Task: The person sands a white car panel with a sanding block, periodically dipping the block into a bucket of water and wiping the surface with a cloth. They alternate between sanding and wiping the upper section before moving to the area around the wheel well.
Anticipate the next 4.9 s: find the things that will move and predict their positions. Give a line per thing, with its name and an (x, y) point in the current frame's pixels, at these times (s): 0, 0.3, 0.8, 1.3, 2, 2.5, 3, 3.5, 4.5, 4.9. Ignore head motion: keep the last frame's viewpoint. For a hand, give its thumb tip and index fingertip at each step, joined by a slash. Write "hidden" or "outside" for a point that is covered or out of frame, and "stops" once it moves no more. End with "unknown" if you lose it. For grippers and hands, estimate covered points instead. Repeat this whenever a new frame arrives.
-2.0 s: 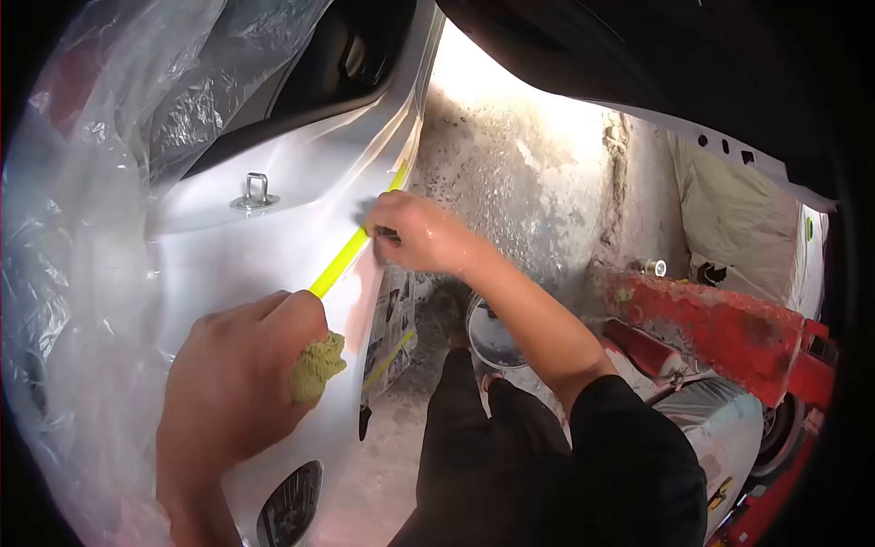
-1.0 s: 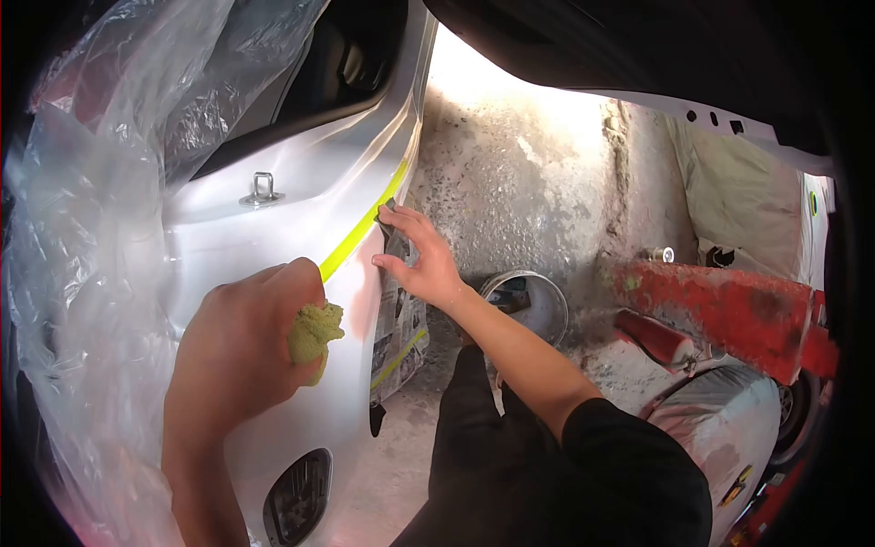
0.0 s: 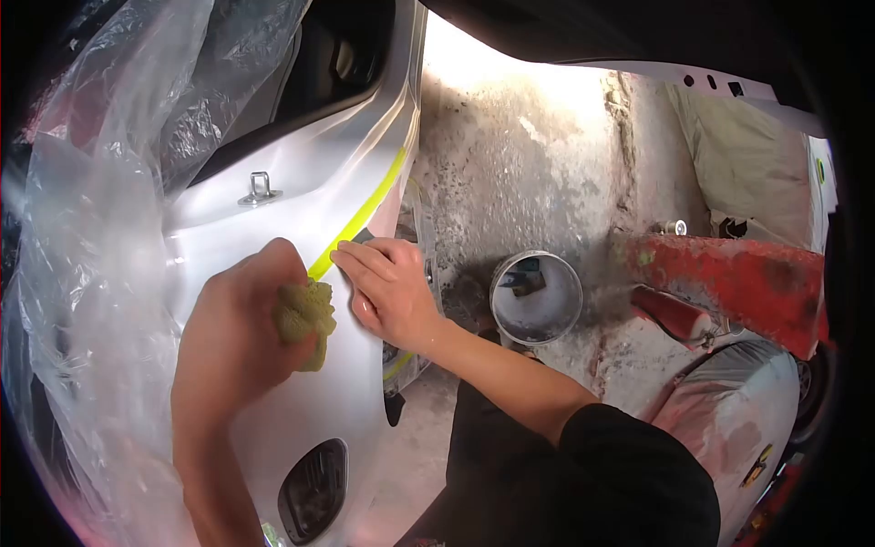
dark gray sanding block: (361, 241) (365, 236) (368, 239) (361, 243) (369, 237) (390, 200) (406, 172) (399, 194) (402, 181) (396, 193)
right hand: (363, 290)/(339, 260) (372, 260)/(353, 238) (366, 247)/(355, 241) (367, 265)/(357, 262) (381, 257)/(364, 221) (390, 235)/(378, 196) (415, 192)/(410, 163) (411, 205)/(397, 174) (396, 201)/(402, 163) (387, 247)/(386, 200)

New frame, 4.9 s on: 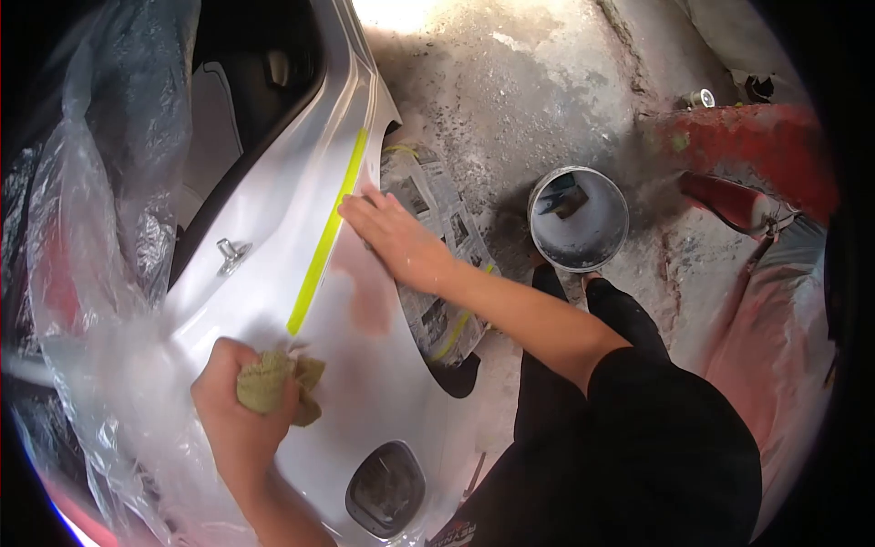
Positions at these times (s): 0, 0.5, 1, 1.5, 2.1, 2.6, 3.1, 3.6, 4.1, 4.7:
dark gray sanding block: (366, 183) (357, 210) (348, 243) (348, 283) (348, 287) (364, 192) (356, 263) (365, 183) stops
right hand: (371, 247)/(346, 204) (370, 272)/(339, 243) (367, 242)/(332, 223) (354, 277)/(320, 271) (357, 266)/(334, 265) (372, 197)/(352, 191) (358, 231)/(337, 231) (379, 176)/(356, 175) (390, 197)/(358, 171) (393, 188)/(359, 167)

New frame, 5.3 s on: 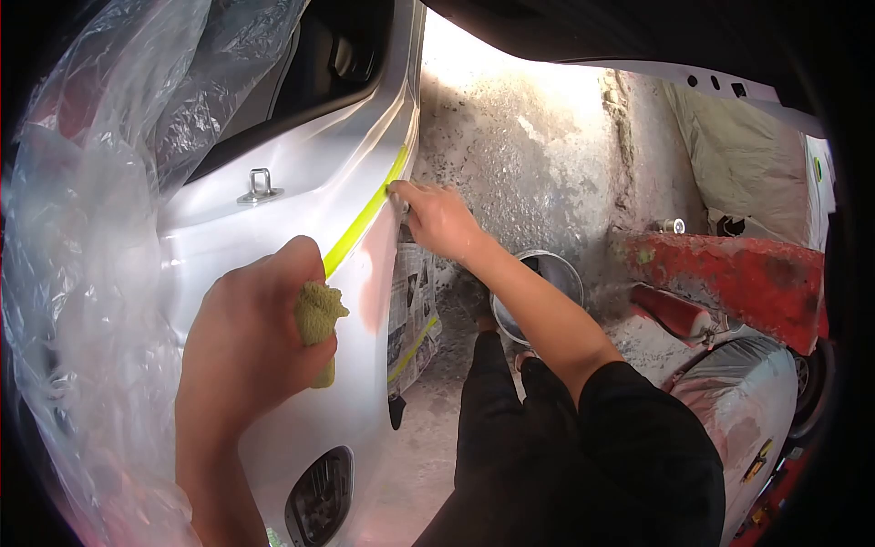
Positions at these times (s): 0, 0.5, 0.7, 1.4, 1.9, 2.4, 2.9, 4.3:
dark gray sanding block: (401, 200) (384, 244) (433, 203) (389, 211) (386, 220) (384, 255) (435, 289) (538, 294)
left hand: (316, 332)/(297, 293) (318, 332)/(303, 291) (323, 330)/(297, 294) (321, 337)/(307, 293) (321, 339)/(307, 295) (320, 333)/(312, 284) (377, 362)/(367, 299) (503, 327)/(499, 318)
right hand: (418, 212)/(396, 186) (402, 256)/(378, 232) (420, 203)/(415, 193) (396, 220)/(380, 204) (390, 230)/(379, 214) (388, 242)/(373, 223) (455, 244)/(459, 221) (545, 311)/(554, 305)

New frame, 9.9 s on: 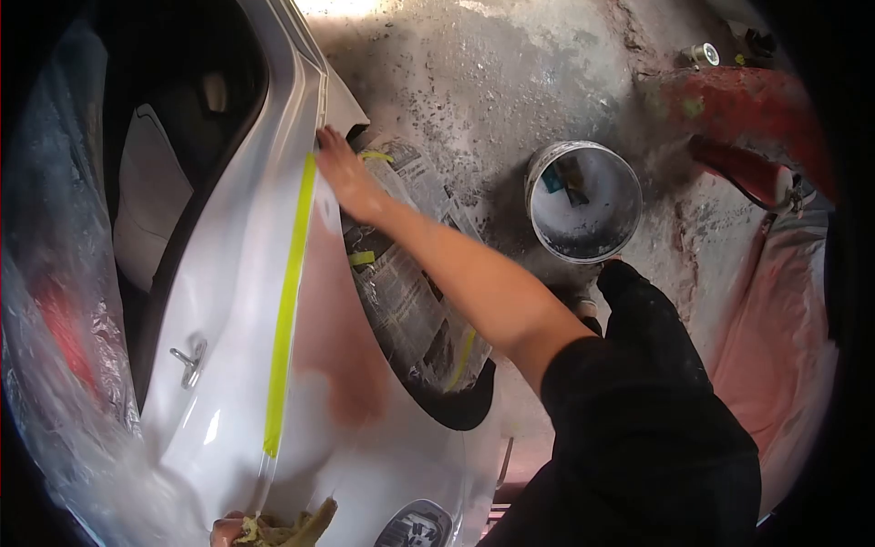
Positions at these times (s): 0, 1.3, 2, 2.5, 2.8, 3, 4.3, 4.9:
yellow-green cloth: (287, 529) (287, 531) (288, 540) (299, 542) (295, 536) (296, 541) outside outside
dark gray sanding block: (325, 148) (339, 157) (327, 205) (389, 382) (321, 221) (394, 390) (357, 470) (359, 472)
left hand: (301, 544)/outside (299, 539)/(268, 546) (294, 541)/(283, 542) (309, 532)/(290, 542) (318, 534)/(295, 536) (310, 536)/(290, 538) outside outside
right hand: (316, 169)/(321, 135) (318, 171)/(334, 142) (307, 214)/(325, 175) (366, 406)/(387, 353) (301, 223)/(312, 195) (374, 403)/(383, 362) (356, 496)/(325, 468) (358, 497)/(329, 469)

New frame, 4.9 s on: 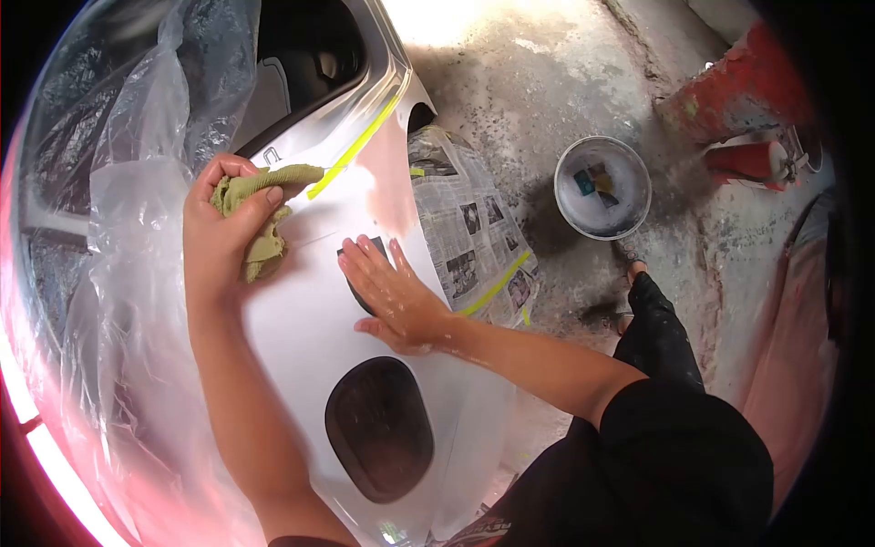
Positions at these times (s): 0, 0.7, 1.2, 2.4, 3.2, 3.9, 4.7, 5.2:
yellow-green cloth: (260, 209) (265, 209) (268, 207) (274, 210) (277, 205) (280, 204) (275, 209) (281, 219)
dark gray sanding block: (364, 272) (353, 263) (352, 235) (396, 274) (420, 282) (436, 298) (411, 210) (433, 311)
left hand: (276, 188)/(257, 178) (283, 190)/(260, 178) (281, 194)/(261, 180) (285, 195)/(268, 181) (286, 193)/(269, 181) (287, 190)/(270, 178) (289, 197)/(271, 182) (298, 209)/(278, 196)
right hand: (349, 315)/(341, 251) (341, 318)/(326, 253) (336, 281)/(329, 216) (397, 319)/(398, 262) (414, 327)/(418, 274) (428, 328)/(433, 276) (396, 238)/(415, 206) (424, 344)/(432, 295)

